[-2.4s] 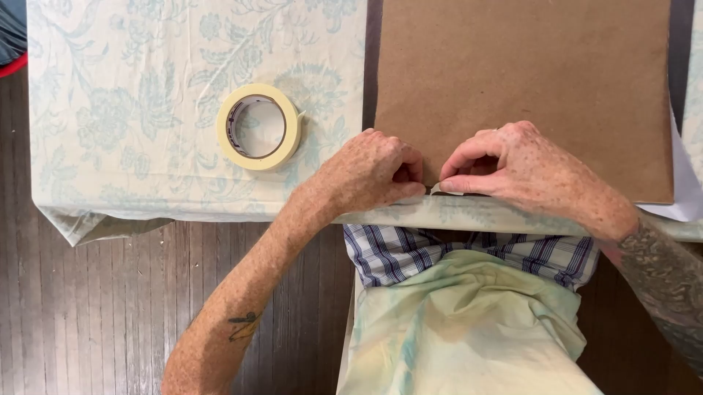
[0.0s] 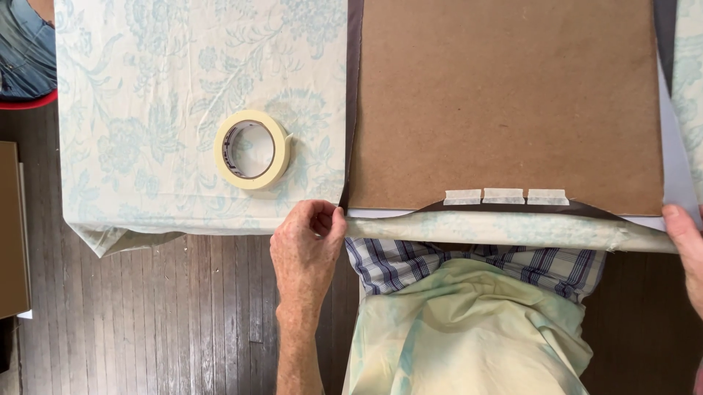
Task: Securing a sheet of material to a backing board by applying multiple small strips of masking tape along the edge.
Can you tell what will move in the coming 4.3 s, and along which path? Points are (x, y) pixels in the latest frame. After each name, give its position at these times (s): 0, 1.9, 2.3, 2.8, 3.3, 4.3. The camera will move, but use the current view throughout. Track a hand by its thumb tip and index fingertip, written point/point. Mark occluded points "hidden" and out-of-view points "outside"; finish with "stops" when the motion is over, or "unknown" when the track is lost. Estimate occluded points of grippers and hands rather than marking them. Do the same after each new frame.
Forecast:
dark gray fabric sheet with pale underside: (678, 176) (687, 188) (695, 179) (702, 167) (698, 188) outside
left hand: (337, 213)/(335, 220) (390, 227)/(371, 207) (558, 223)/(566, 199) (581, 200)/(569, 197) (593, 196)/(577, 206) (585, 230)/(593, 213)
right hand: (672, 204)/(677, 182) (667, 232)/outside (667, 218)/outside (671, 204)/outside outside (691, 214)/(695, 211)

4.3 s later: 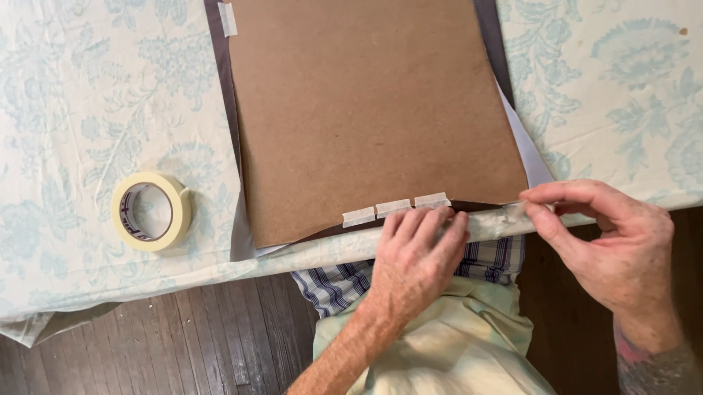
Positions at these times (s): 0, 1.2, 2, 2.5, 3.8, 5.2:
short strip of masking tape: hidden (497, 192) (472, 202) (468, 209) (463, 198) (463, 199)
dark gray fabric sheet with pale underside: (535, 167) (525, 157) (512, 131) (503, 133) (491, 124) (490, 127)
left hand: (463, 231)/(462, 216) (486, 252)/(474, 210) (485, 243)/(479, 206) (469, 229)/(479, 203) (477, 228)/(479, 201) (492, 253)/(478, 206)
right hand: (530, 204)/(530, 201) (509, 195)/(510, 191) (489, 210)/(480, 184) (483, 209)/(483, 198) (466, 195)/(474, 198) (464, 204)/(474, 201)

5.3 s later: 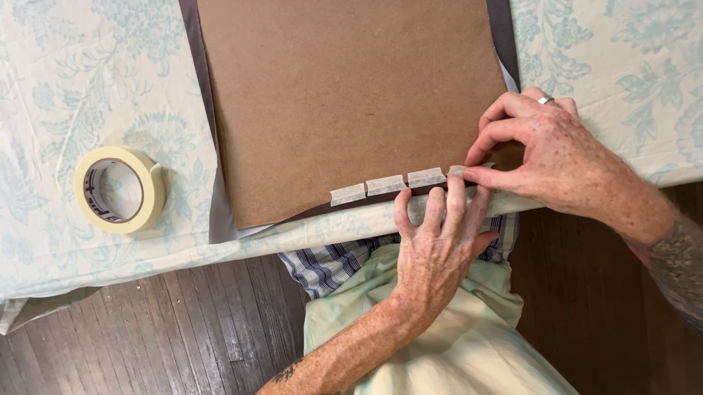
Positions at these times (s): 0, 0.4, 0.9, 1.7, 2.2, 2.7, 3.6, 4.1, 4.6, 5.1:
dark gray fabric sheet with pale underside: (510, 79) (540, 79) (540, 79) (540, 79) (540, 79) (548, 97) (547, 95) (536, 99) stops
left hand: (492, 232)/(482, 179) (501, 240)/(486, 194) (511, 241)/(467, 181) (491, 223)/(467, 190) (465, 211)/(454, 196) (444, 169)/(443, 174) (433, 189)/(436, 169) (454, 171)/(450, 166) (442, 170)/(443, 172) (441, 168)/(442, 171)
right hand: (464, 176)/(474, 174) (466, 175)/(475, 173) (494, 171)/(477, 145) (484, 174)/(482, 157) (484, 177)/(480, 160) (488, 178)/(477, 160) (482, 176)/(489, 169) (485, 175)/(491, 167) (485, 171)/(491, 158) (478, 172)/(492, 171)

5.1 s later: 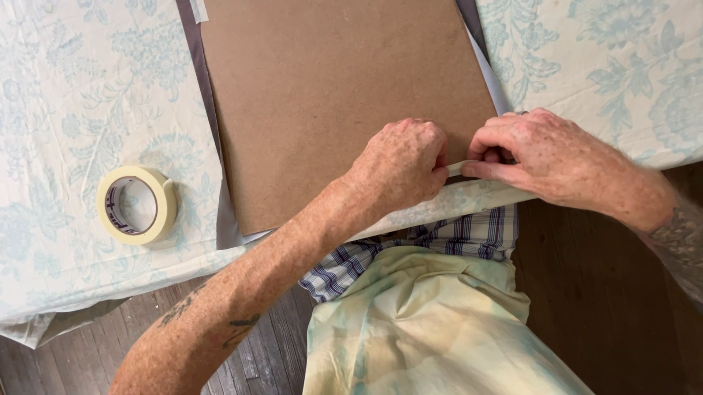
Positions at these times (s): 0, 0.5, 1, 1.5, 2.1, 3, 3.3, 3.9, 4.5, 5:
dark gray fabric sheet with pale underside: (497, 95) (494, 94) (492, 97) (491, 96) (491, 98) (490, 91) (487, 91) (479, 91) (481, 84) (481, 84)
left hand: (432, 169)/(434, 172) (434, 163)/(429, 163) (429, 164)/(432, 168) (431, 165)/(434, 168) (433, 164)/(434, 154) (447, 165)/(444, 133) (419, 171)/(440, 132) (426, 174)/(434, 161) (421, 154)/(440, 158) (444, 198)/(429, 155)
right hand: (466, 170)/(480, 169) (460, 169)/(491, 173) (459, 170)/(496, 171) (460, 170)/(496, 172) (460, 170)/(489, 174) (465, 169)/(478, 172) (469, 169)/(479, 171) (466, 173)/(487, 168) (474, 169)/(499, 156) (480, 154)/(497, 153)

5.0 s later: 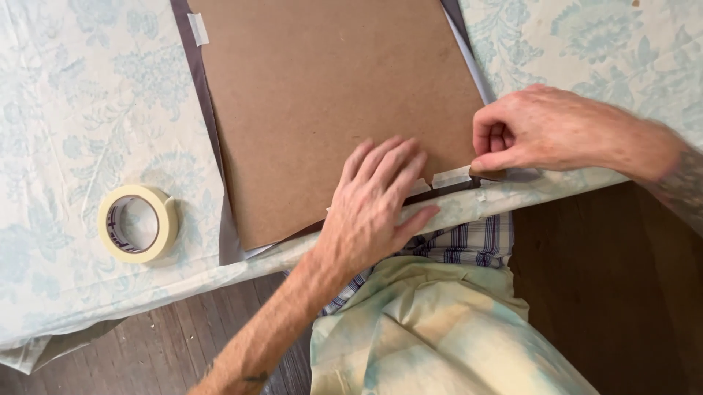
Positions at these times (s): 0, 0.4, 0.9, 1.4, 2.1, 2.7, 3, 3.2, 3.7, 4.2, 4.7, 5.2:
dark gray fabric sheet with pale underside: (483, 88) (483, 88) (483, 88) (483, 88) (483, 88) (483, 88) (483, 88) (483, 88) (483, 88) (520, 134) stops
left hand: (438, 209)/(422, 168) (449, 243)/(426, 196) (438, 234)/(423, 198) (444, 237)/(422, 199) (443, 237)/(423, 201) (453, 236)/(432, 194) (454, 235)/(432, 191) (454, 234)/(433, 191) (454, 233)/(443, 201) (473, 238)/(460, 191) (477, 223)/(470, 183) (485, 223)/(471, 182)
right hand: (472, 165)/(487, 164) (492, 196)/(464, 166) (466, 198)/(442, 179) (426, 184)/(436, 184) (438, 189)/(443, 176) (440, 179)/(451, 183) (468, 182)/(474, 177) (464, 177)/(475, 177) (520, 205)/(509, 170) (514, 174)/(519, 171) (513, 172)/(527, 171) (515, 175)/(532, 171)

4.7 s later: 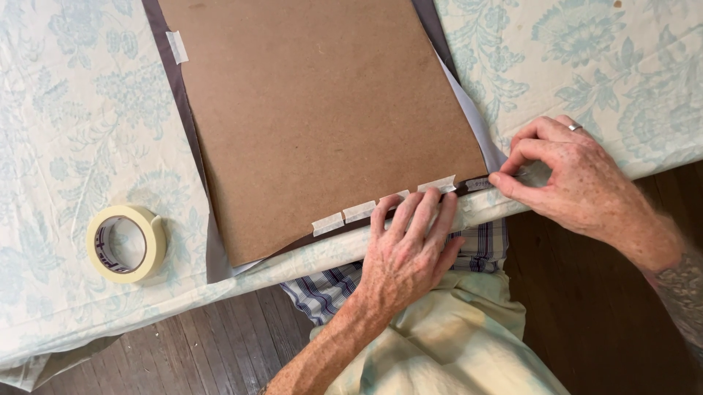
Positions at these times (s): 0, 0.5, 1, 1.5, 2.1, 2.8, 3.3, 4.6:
left hand: (460, 233)/(450, 195) (468, 232)/(453, 193) (466, 227)/(454, 190) (484, 235)/(461, 183) (476, 234)/(458, 198) (474, 230)/(471, 188) (492, 232)/(475, 181) (477, 244)/(483, 200)
right hand: (495, 179)/(510, 178) (498, 183)/(514, 178) (495, 175)/(502, 157) (501, 173)/(508, 157) (489, 183)/(504, 180) (488, 181)/(508, 178) stops

